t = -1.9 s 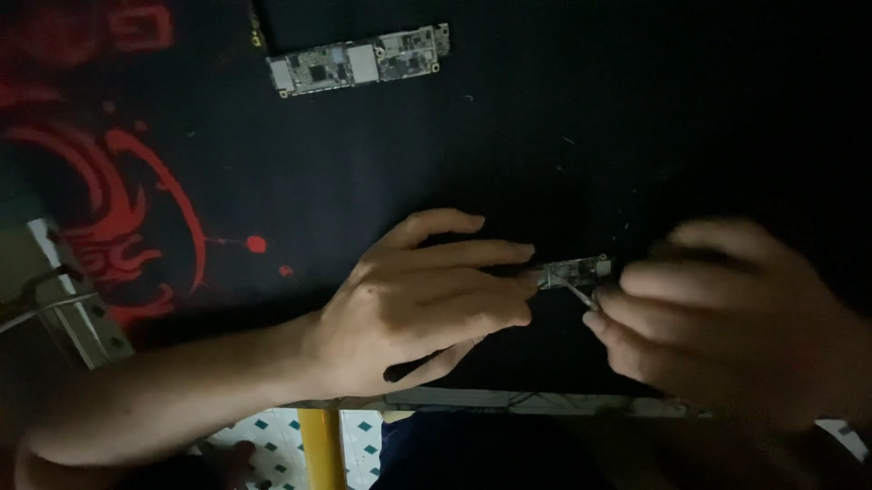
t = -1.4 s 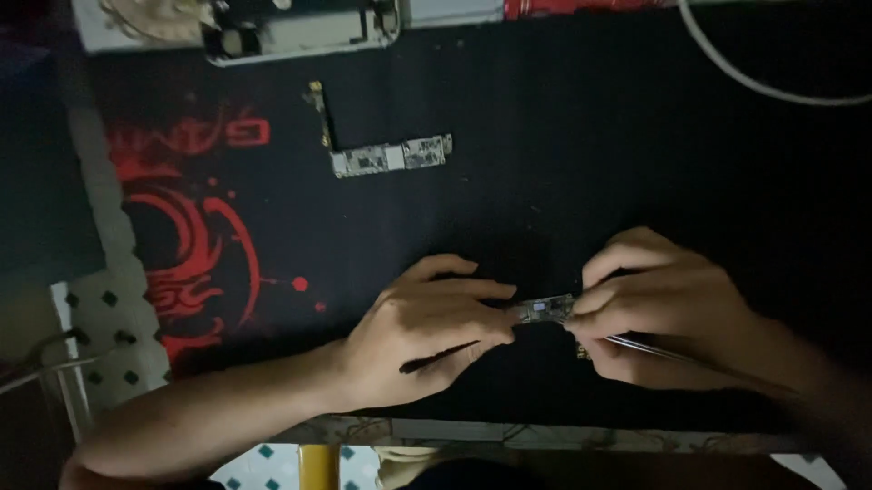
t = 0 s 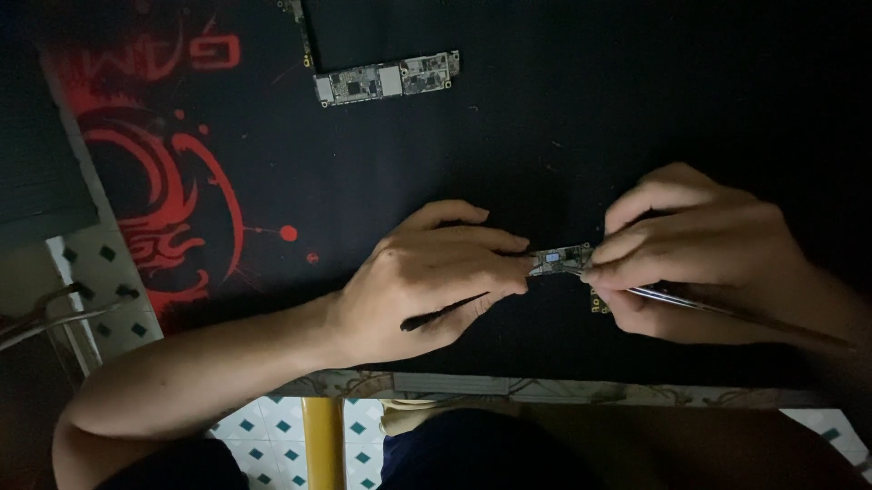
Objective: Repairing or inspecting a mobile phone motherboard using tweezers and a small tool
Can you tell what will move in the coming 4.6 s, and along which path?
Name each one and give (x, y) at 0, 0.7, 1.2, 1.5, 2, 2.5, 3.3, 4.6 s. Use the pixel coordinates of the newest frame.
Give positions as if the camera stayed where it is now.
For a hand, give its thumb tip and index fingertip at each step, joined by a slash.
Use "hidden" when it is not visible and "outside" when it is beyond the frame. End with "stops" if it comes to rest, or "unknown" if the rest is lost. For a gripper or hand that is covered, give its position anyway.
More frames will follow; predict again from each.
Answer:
silver perforated tweezers: (702, 308) (702, 306) (702, 305) (703, 305) (703, 303) (702, 304) (700, 308) (664, 326)
right hand: (587, 287)/(598, 292) (590, 289)/(596, 293) (588, 287)/(595, 292) (594, 294)/(596, 291) (595, 296)/(595, 292) (592, 291)/(595, 295) (590, 294)/(590, 293) (595, 312)/(599, 306)

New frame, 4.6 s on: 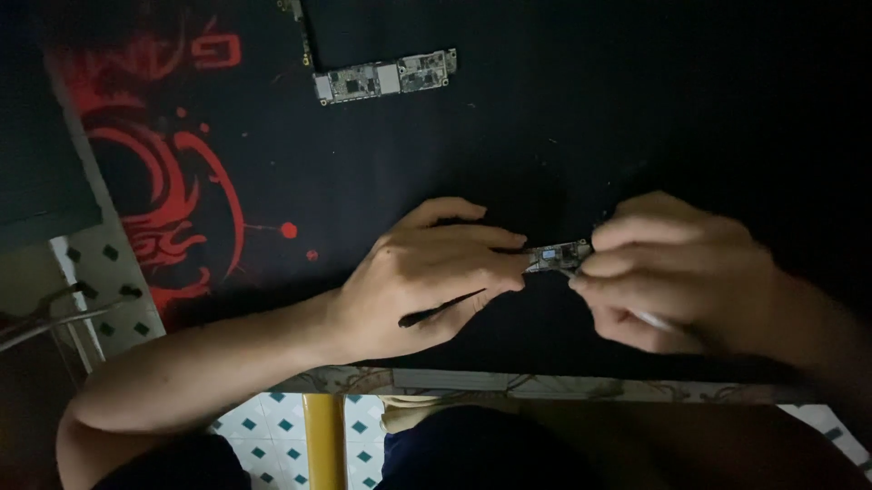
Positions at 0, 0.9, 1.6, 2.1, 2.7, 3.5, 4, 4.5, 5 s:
phone motherboard with gold-contact arm: (548, 257) (546, 258) (547, 258) (546, 258) (553, 273) (553, 281) (548, 321) (551, 299) (549, 294)
silver perforated tweezers: (657, 321) (693, 308) (675, 305) (684, 285) (812, 86) (806, 85) (740, 297) (712, 298) (712, 294)
left hand: (504, 289)/(522, 287) (504, 291)/(521, 284) (503, 293)/(521, 284) (500, 290)/(519, 287) (507, 296)/(523, 297) (514, 303)/(523, 302) (529, 333)/(529, 349) (522, 315)/(526, 333) (517, 310)/(518, 329)
right hand: (589, 307)/(593, 302) (577, 282)/(587, 286) (575, 289)/(586, 287) (593, 275)/(601, 274) (711, 68)/(718, 52) (684, 30)/(705, 27) (575, 293)/(619, 300) (576, 296)/(607, 303) (572, 289)/(604, 298)

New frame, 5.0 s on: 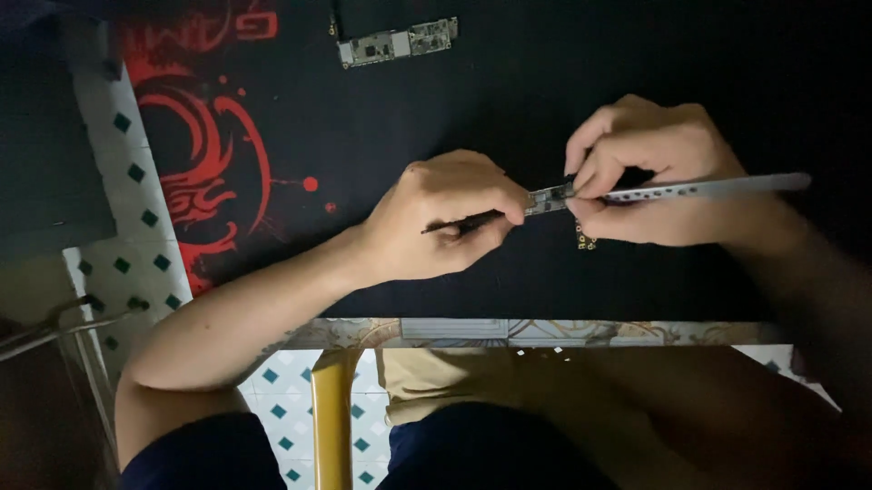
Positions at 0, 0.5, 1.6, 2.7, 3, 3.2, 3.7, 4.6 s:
silver perforated tweezers: (679, 189) (681, 189) (677, 194) (663, 193) (670, 191) (668, 192) (678, 188) (692, 177)

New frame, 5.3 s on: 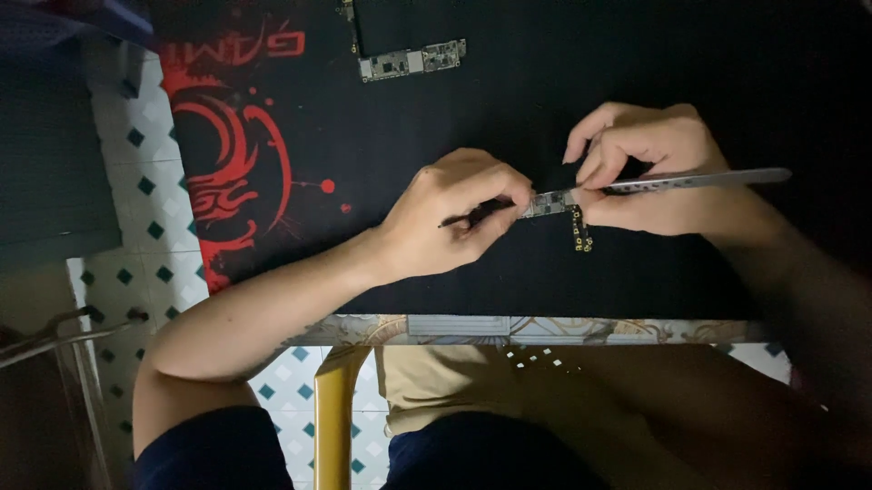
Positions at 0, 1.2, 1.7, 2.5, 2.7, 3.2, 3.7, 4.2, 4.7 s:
silver perforated tweezers: (668, 182) (665, 190) (663, 188) (680, 186) (684, 183) (681, 184) (680, 185) (690, 177) (677, 185)
left hand: (522, 204)/(522, 210) (517, 203)/(517, 216) (519, 205)/(519, 215) (527, 209)/(526, 215) (542, 210)/(540, 215) stops
right hand: (571, 204)/(589, 194) (572, 209)/(594, 201) (571, 205)/(594, 201) (578, 211)/(603, 202) stops

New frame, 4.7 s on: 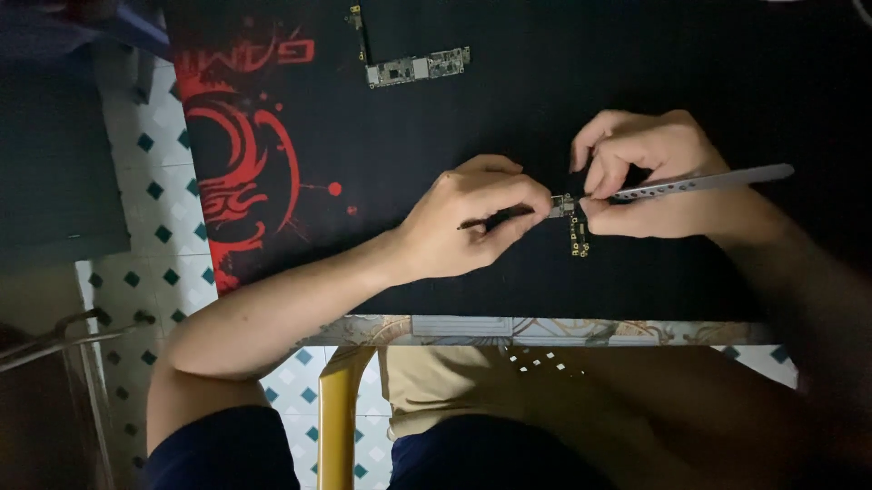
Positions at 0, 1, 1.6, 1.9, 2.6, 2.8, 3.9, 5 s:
right hand: (577, 211)/(608, 204) (587, 199)/(606, 203) stops

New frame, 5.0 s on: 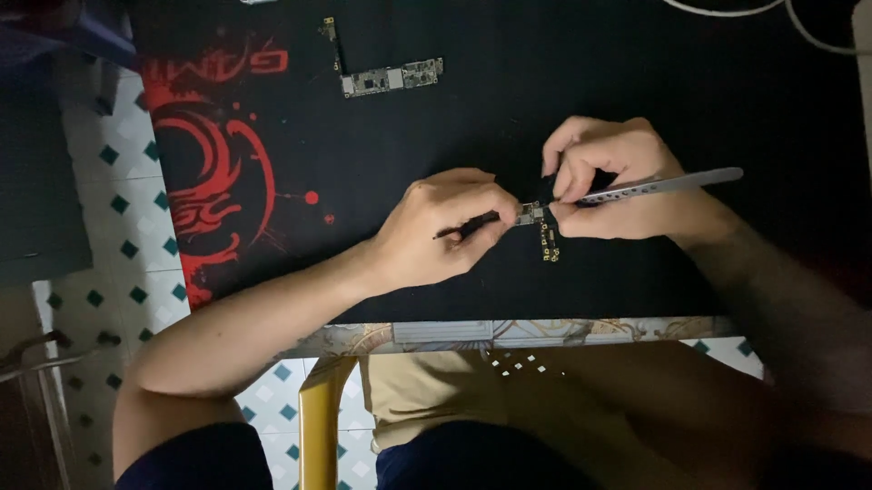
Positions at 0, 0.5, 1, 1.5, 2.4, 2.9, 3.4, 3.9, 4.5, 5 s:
left hand: (504, 212)/(515, 226) (510, 212)/(518, 226) (507, 214)/(516, 232) (509, 215)/(514, 230) (508, 215)/(513, 232) (508, 217)/(515, 232) (509, 222)/(517, 234) (507, 227)/(513, 242) (506, 227)/(510, 242) (510, 229)/(520, 248)
right hand: (557, 200)/(571, 205) (556, 200)/(570, 205) (557, 202)/(573, 208) (556, 201)/(572, 208) (555, 200)/(574, 210) (553, 204)/(576, 212) (556, 207)/(575, 215) (552, 213)/(573, 226) (553, 211)/(573, 222) (555, 200)/(565, 201)

